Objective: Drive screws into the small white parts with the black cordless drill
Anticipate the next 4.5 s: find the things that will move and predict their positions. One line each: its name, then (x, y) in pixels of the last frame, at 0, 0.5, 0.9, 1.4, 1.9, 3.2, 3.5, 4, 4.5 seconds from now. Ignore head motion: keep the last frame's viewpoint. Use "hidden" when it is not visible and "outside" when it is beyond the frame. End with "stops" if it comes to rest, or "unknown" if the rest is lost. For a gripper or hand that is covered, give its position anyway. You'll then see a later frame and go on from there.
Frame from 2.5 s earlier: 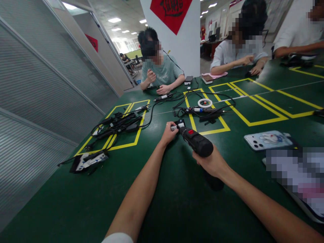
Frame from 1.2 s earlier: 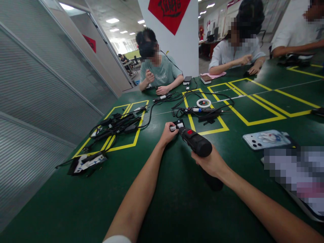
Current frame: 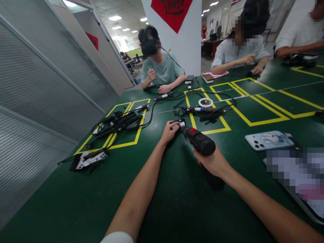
black cordless drill: (200, 142) (200, 142) (200, 141) (202, 140) (206, 139) (205, 141) stops

